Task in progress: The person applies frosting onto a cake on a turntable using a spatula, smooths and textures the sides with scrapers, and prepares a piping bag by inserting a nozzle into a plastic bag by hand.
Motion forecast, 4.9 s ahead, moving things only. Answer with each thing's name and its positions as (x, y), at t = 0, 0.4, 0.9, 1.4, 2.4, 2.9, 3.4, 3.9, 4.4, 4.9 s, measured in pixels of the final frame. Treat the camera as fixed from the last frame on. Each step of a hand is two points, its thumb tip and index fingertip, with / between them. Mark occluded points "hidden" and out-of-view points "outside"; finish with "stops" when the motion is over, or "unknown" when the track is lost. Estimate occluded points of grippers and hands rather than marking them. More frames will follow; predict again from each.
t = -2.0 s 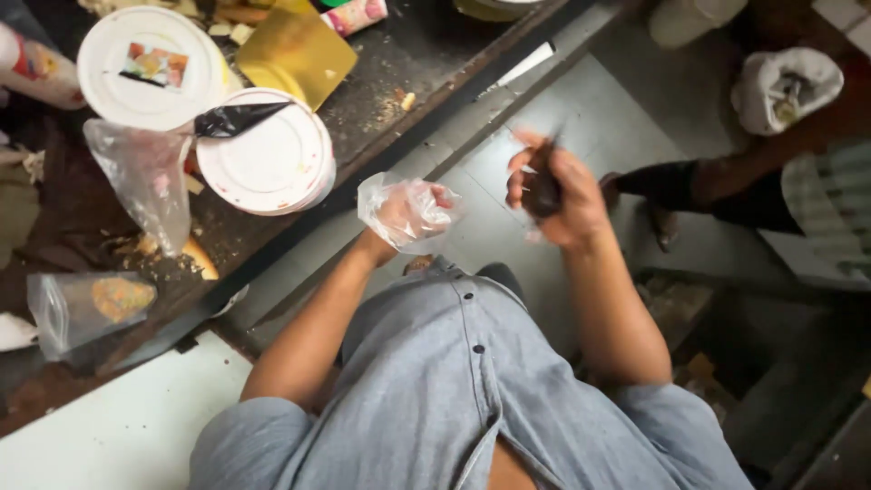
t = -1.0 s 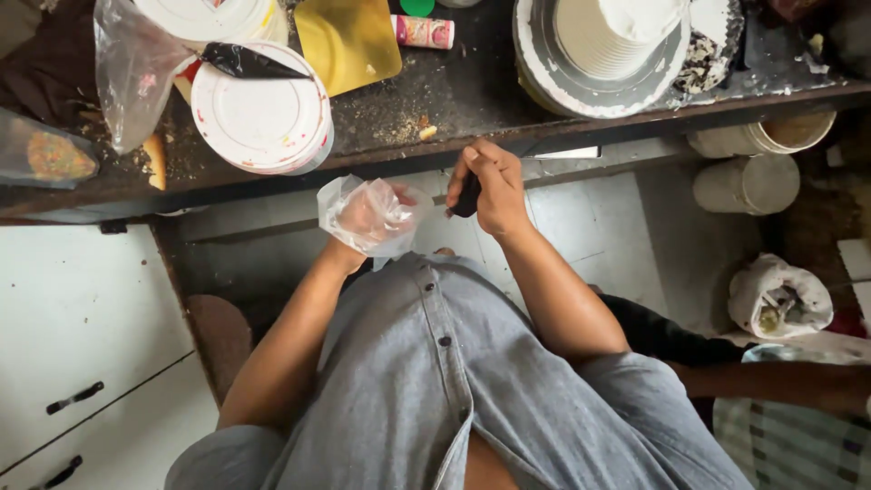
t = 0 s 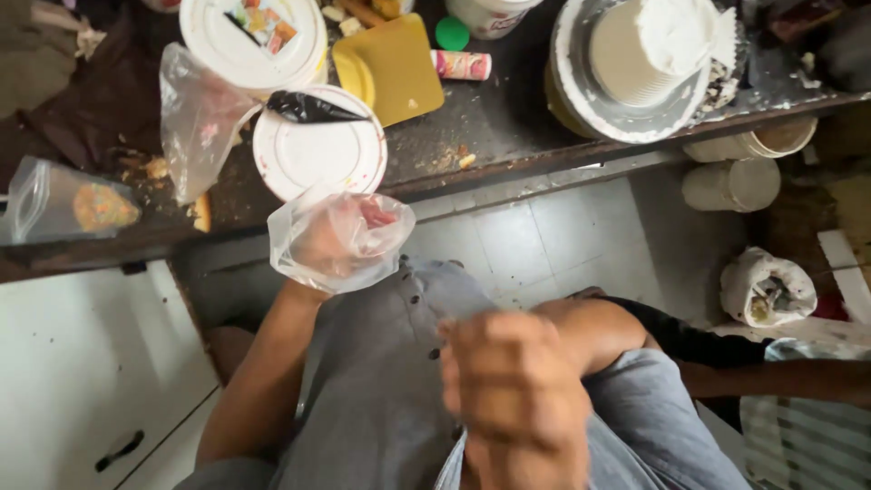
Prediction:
clear plastic piping bag: (342, 238) (315, 254) (294, 271) (289, 305) (253, 280) (267, 274) (262, 262) (281, 264) (294, 258) (322, 247)
small dark chocolate piping bag: (446, 329) (410, 381) (350, 429) (305, 356) (255, 276) (272, 268) (279, 246) (299, 258) (316, 249) hidden
left hand: (382, 245)/(377, 209) (363, 259)/(357, 224) (345, 276)/(335, 241) (339, 300)/(330, 270) (299, 299)/(281, 252) (310, 295)/(296, 250) (320, 270)/(295, 233) (326, 281)/(322, 242) (339, 269)/(332, 251) (352, 247)/(356, 240)
right hand: (470, 434)/(473, 405) (425, 480)/(448, 468) outside (353, 427)/(354, 419) (299, 281)/(259, 279) (320, 269)/(287, 259) (315, 246)/(282, 234) (325, 247)/(304, 238) (328, 262)/(316, 241) (346, 255)/(350, 237)

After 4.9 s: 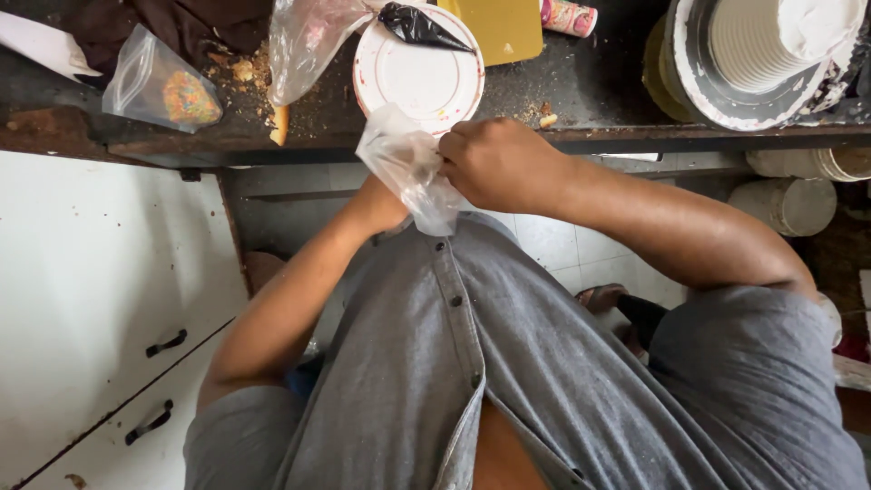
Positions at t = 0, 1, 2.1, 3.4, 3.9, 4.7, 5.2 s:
clear plastic piping bag: (411, 170) (416, 172) (446, 184) (433, 145) (426, 123) (445, 179) (444, 170)
left hand: (442, 175)/(445, 169) (448, 196)/(462, 171) (471, 218)/(489, 192) (455, 182)/(464, 169) (454, 149)/(457, 137) (466, 213)/(470, 198) (466, 197)/(464, 190)
right hand: (445, 177)/(452, 160) (463, 182)/(457, 165) (501, 188)/(501, 182) (468, 189)/(469, 161) (462, 155)/(462, 140) (491, 188)/(499, 200) (485, 174)/(491, 195)

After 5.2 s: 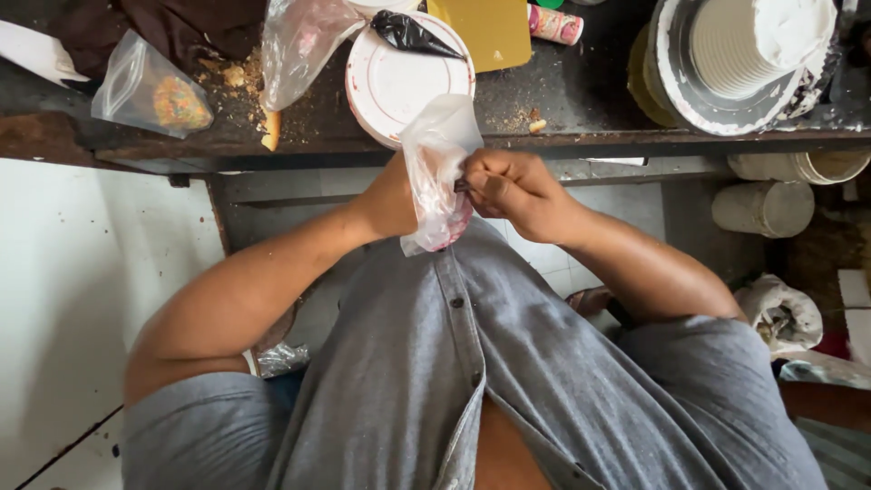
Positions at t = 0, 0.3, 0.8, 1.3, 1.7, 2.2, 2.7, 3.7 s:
clear plastic piping bag: (438, 174) (434, 173) (419, 162) (440, 171) (446, 173) (437, 151) (435, 187) (433, 207)
small dark chocolate piping bag: (461, 185) (458, 183) (458, 167) (460, 177) (475, 177) (460, 153) (472, 190) (491, 212)
left hand: (460, 202)/(458, 195) (459, 200)/(459, 188) (450, 180)/(451, 172) (473, 201)/(470, 181) (473, 186)/(470, 182) (463, 171)/(462, 158) (465, 212)/(462, 194) (468, 234)/(469, 218)
right hand: (479, 179)/(484, 199) (476, 173)/(479, 196) (488, 158)/(492, 163) (475, 174)/(476, 180) (501, 165)/(507, 190) (478, 155)/(482, 156) (506, 183)/(489, 189) (550, 199)/(531, 210)

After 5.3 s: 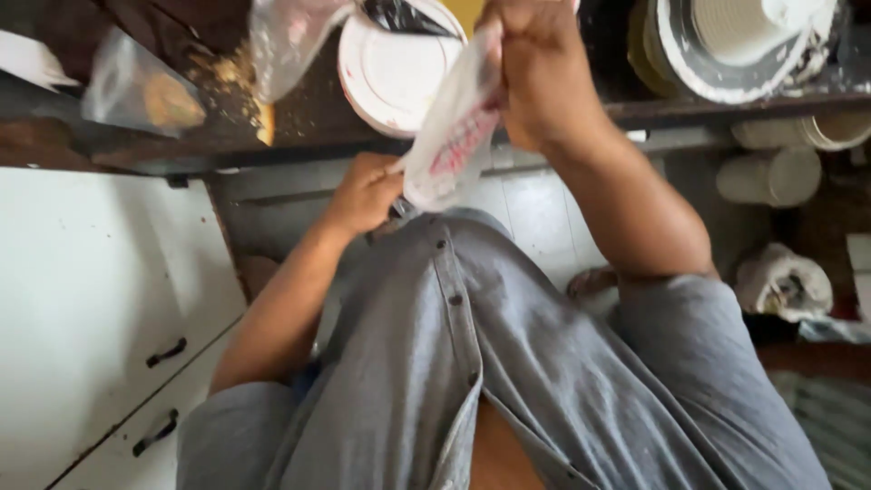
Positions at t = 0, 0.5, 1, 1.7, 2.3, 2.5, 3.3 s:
clear plastic piping bag: (452, 125) (471, 117) (474, 53) (541, 142) (535, 166) (548, 188) (505, 184)
left hand: (406, 179)/(420, 179) (411, 193)/(429, 202) (453, 136)/(461, 130) (504, 226)/(484, 240) (488, 212)/(493, 213) (484, 218)/(492, 211) (500, 150)/(489, 159)

